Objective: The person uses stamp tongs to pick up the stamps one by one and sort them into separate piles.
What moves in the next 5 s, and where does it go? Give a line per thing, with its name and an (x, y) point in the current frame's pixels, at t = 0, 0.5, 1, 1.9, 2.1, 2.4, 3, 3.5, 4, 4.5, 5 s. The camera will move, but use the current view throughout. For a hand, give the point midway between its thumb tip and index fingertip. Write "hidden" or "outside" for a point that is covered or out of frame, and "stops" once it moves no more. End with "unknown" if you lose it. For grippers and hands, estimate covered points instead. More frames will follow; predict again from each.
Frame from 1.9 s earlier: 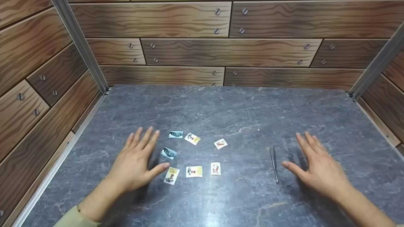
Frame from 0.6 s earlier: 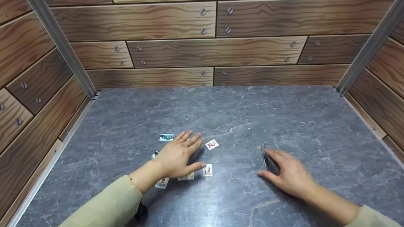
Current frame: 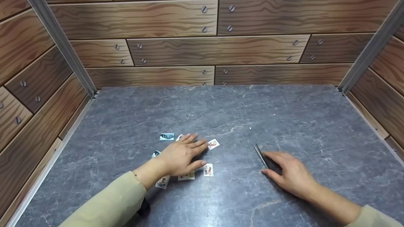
metal stamp tongs: (263, 161) (263, 159) (262, 158) (265, 155) (265, 152) (260, 145) (245, 133) (238, 131) (235, 133) stops
right hand: (266, 162) (268, 162) (267, 161) (269, 158) (268, 154) (263, 147) (248, 137) (242, 136) (239, 136) stops

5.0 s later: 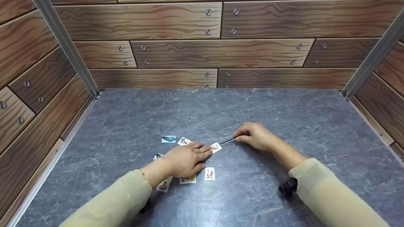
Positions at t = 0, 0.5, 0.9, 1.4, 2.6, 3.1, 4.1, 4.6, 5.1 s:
metal stamp tongs: (235, 138) (234, 138) (233, 137) (234, 137) (240, 134) (246, 130) (287, 120) (297, 121) (301, 121)
white stamp with red figure: (215, 148) (215, 148) (216, 147) (216, 147) (220, 142) (225, 137) (266, 121) (275, 121) (279, 122)
right hand: (239, 141) (238, 141) (238, 140) (238, 141) (244, 137) (250, 134) (291, 122) (301, 123) (304, 124)

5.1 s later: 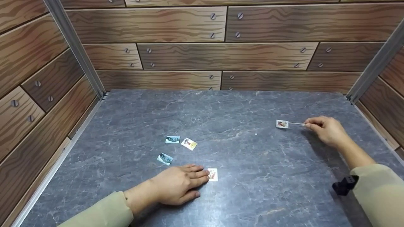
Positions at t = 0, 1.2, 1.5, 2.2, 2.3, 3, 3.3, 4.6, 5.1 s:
metal stamp tongs: (304, 124) (308, 123) (312, 123) (294, 121) (290, 122) (255, 140) (245, 149) (234, 160) (233, 161)
right hand: (307, 127) (311, 126) (315, 125) (296, 124) (291, 125) (259, 143) (250, 152) (238, 162) (238, 163)

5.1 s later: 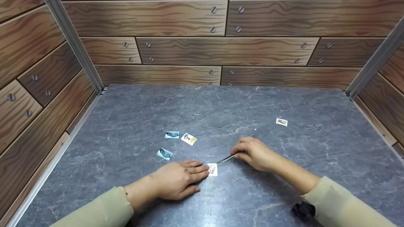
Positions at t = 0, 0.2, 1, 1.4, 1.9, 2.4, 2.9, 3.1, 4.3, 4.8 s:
metal stamp tongs: (233, 156) (233, 156) (233, 157) (233, 158) (233, 159) (233, 159) (232, 159) (233, 159) (243, 154) (253, 152)
white stamp with red figure: (213, 170) (213, 170) (213, 170) (213, 170) (213, 170) (213, 170) (213, 170) (212, 170) (221, 161) (230, 158)
right hand: (237, 158) (237, 158) (238, 161) (237, 161) (237, 161) (237, 162) (236, 162) (236, 162) (247, 157) (256, 156)

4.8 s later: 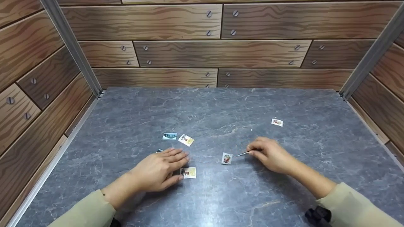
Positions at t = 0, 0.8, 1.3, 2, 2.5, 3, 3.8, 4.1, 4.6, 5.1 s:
metal stamp tongs: (249, 152) (267, 145) (284, 134) (307, 123) (310, 123) (310, 123) (307, 123) stops
white stamp with red figure: (227, 158) (244, 149) (261, 135) (284, 121) (287, 120) (288, 122) (285, 122) stops
left hand: (193, 169) (186, 185) stops
right hand: (252, 155) (270, 148) (287, 137) (310, 125) (312, 125) (313, 125) (309, 125) stops

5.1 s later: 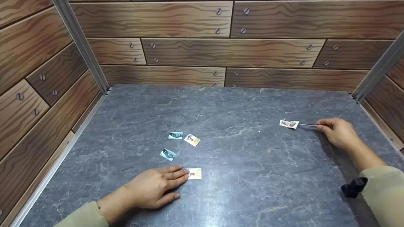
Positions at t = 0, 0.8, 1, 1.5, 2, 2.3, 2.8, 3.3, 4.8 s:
metal stamp tongs: (316, 125) (316, 121) (304, 119) (267, 128) (235, 148) (227, 156) (220, 162) (218, 163) (215, 163)
right hand: (319, 128) (320, 123) (308, 122) (271, 131) (240, 151) (232, 158) (226, 164) (225, 165) (221, 165)

